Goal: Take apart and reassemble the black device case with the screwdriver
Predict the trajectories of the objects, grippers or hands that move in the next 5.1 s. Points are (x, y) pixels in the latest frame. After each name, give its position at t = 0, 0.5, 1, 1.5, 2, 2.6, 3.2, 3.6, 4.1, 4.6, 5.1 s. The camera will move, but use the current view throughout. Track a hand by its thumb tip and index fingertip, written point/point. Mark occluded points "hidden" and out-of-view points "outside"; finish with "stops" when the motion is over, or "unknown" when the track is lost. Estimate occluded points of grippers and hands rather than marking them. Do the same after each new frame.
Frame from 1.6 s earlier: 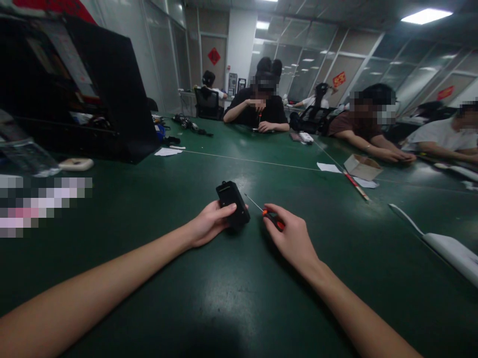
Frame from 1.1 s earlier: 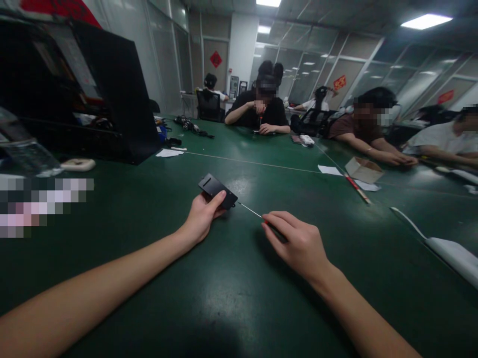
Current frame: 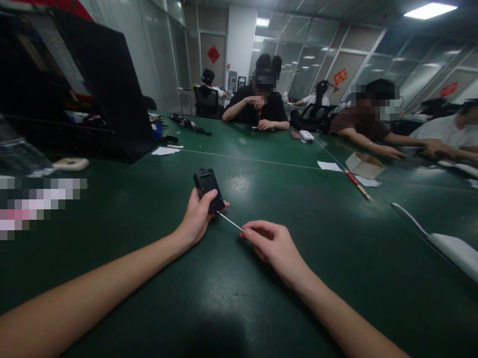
black device case body with green circuit board: (208, 191) (208, 189) (209, 191) (210, 194) (211, 195) (211, 195) (221, 201) (222, 200) (227, 204) stops
black device case cover: (211, 190) (212, 190) (211, 190) (210, 192) (211, 193) (211, 192) (221, 198) (220, 197) (227, 203) (226, 203) (231, 203)
orange and black screwdriver: (243, 232) (238, 229) (237, 235) (240, 232) (246, 231) (239, 226) (243, 223) (252, 223) (258, 213) (254, 208) (249, 206)
left hand: (219, 187)/(214, 187) (213, 183)/(214, 188) (210, 181)/(214, 188) (207, 181)/(222, 188) (207, 181)/(222, 188) (207, 181)/(223, 188) (217, 185)/(234, 193) (217, 184)/(237, 195) (224, 187)/(241, 202) (221, 188)/(231, 198) (227, 194)/(235, 199)
right hand: (246, 228)/(241, 230) (238, 230)/(233, 232) (236, 235)/(227, 232) (241, 236)/(232, 232) (244, 234)/(238, 231) (245, 235)/(238, 228) (247, 231)/(240, 225) (256, 230)/(248, 224) (263, 223)/(255, 217) (261, 221)/(252, 210) (251, 219)/(243, 205)

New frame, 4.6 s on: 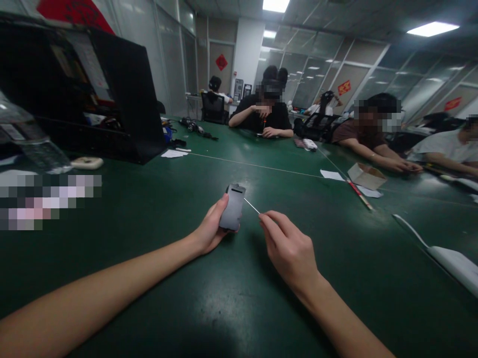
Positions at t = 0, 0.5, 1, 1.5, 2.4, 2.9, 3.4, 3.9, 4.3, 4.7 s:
black device case body with green circuit board: (232, 208) (235, 208) (235, 210) (239, 214) (235, 210) (236, 213) (237, 214) (241, 216) (240, 214) (240, 212)
black device case cover: (233, 208) (238, 208) (238, 210) (247, 216) (263, 217) (263, 214) (263, 215) (255, 215) (251, 214) (249, 213)
orange and black screwdriver: (260, 214) (255, 212) (260, 218) (255, 227) (253, 248) stops
left hand: (229, 194)/(238, 203) (236, 199)/(241, 204) (237, 201)/(240, 206) (251, 219)/(246, 204) (242, 208)/(240, 202) (247, 214)/(242, 199) (248, 214)/(241, 199) (240, 206)/(245, 196) (244, 211)/(241, 192) (248, 218)/(239, 191)
right hand: (266, 226)/(258, 216) (257, 224)/(250, 210) (261, 223)/(257, 213) (240, 238)/(250, 205) (262, 218)/(260, 208) (266, 218)/(254, 213) (267, 219)/(253, 212) (253, 229)/(252, 212) (248, 228)/(250, 211) (246, 230)/(249, 209)

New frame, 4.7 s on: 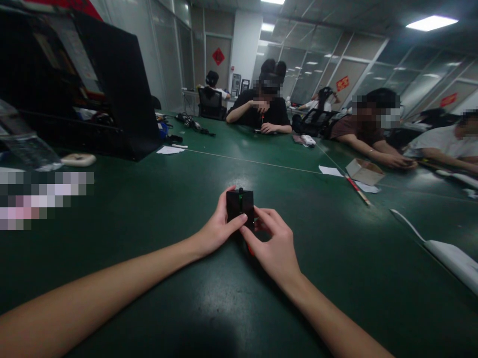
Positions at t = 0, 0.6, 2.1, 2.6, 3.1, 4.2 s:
black device case body with green circuit board: (238, 209) (237, 208) (233, 216) (233, 217) (235, 218) (239, 231)
black device case cover: (247, 210) (246, 209) (234, 215) (234, 216) (237, 218) (240, 229)
left hand: (247, 215)/(237, 188) (247, 218)/(235, 187) (241, 204)/(240, 202) (241, 205)/(241, 202) (241, 205)/(243, 204) (249, 221)/(253, 208)

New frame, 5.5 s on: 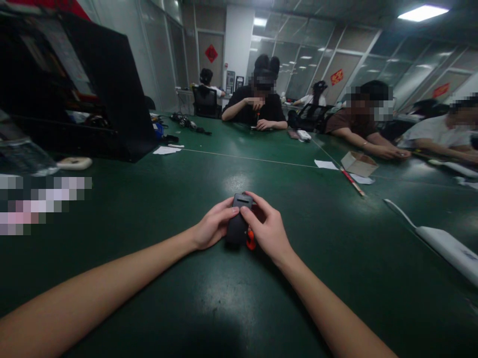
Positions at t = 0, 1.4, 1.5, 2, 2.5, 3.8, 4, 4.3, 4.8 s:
black device case body with green circuit board: (238, 223) (231, 206) stops
black device case cover: (239, 219) (238, 201) (237, 202) (238, 200) (236, 201) (230, 200) (229, 199) (231, 206) (228, 201)
left hand: (240, 207)/(248, 198) (233, 192)/(235, 185) (233, 192)/(235, 186) (230, 190)/(234, 186) (229, 190)/(233, 186) (237, 201)/(235, 189) (234, 197)/(233, 186) (235, 206)/(234, 194) (242, 213)/(242, 205)
right hand: (243, 207)/(243, 192) (231, 228)/(228, 204) (232, 227)/(228, 205) (236, 222)/(227, 205) (230, 224)/(227, 205) (231, 216)/(237, 192) (232, 213)/(236, 195) (245, 210)/(253, 199) (246, 210)/(249, 205)

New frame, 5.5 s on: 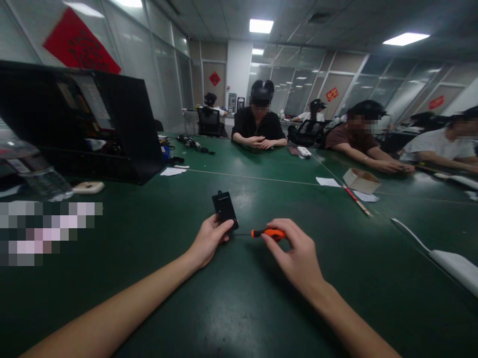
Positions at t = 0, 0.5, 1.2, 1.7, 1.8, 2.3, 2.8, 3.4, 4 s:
black device case cover: (226, 212) (227, 209) (233, 212) (230, 215) (231, 216) (234, 215) stops
orange and black screwdriver: (264, 234) (276, 239) (276, 235) (267, 238) (264, 244) (260, 250) (259, 247) (259, 251) (267, 246)
left hand: (234, 218)/(232, 218) (233, 217)/(230, 220) (235, 219)/(229, 224) (230, 214)/(224, 222) (231, 215)/(225, 221) (233, 219)/(226, 224) (235, 222)/(229, 222) stops
right hand: (266, 236)/(265, 229) (280, 248)/(283, 243) (281, 238)/(282, 229) (267, 240)/(260, 235) (260, 247)/(255, 245) (253, 250)/(255, 257) (255, 244)/(255, 258) (256, 246)/(254, 258) (257, 245)/(257, 248)

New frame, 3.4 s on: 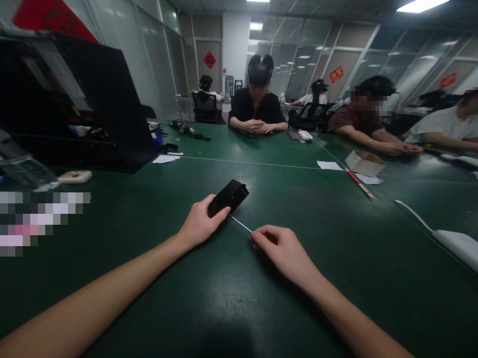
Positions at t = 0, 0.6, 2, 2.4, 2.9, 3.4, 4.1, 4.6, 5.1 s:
black device case body with green circuit board: (228, 200) (228, 201) (231, 203) (231, 203) (231, 204) (231, 203) (245, 228) (245, 229) (245, 221)
black device case cover: (231, 202) (231, 203) (233, 206) (234, 206) (234, 207) (233, 206) (246, 231) (246, 231) (247, 220)
orange and black screwdriver: (255, 236) (264, 230) (267, 229) (268, 229) (267, 231) (267, 229) (284, 223) (278, 229) (276, 231)
left hand: (230, 208)/(225, 208) (231, 210)/(227, 207) (233, 214)/(229, 206) (234, 215)/(230, 207) (233, 215)/(229, 206) (233, 215)/(229, 205) (244, 239)/(243, 226) (249, 238)/(243, 236) (240, 217)/(247, 227)
right hand: (253, 231)/(251, 243) (255, 229)/(255, 233) (256, 228)/(259, 236) (259, 230)/(262, 231) (258, 231)/(259, 235) (260, 231)/(252, 223) (258, 228)/(263, 205) (252, 230)/(254, 218) (252, 227)/(256, 209)

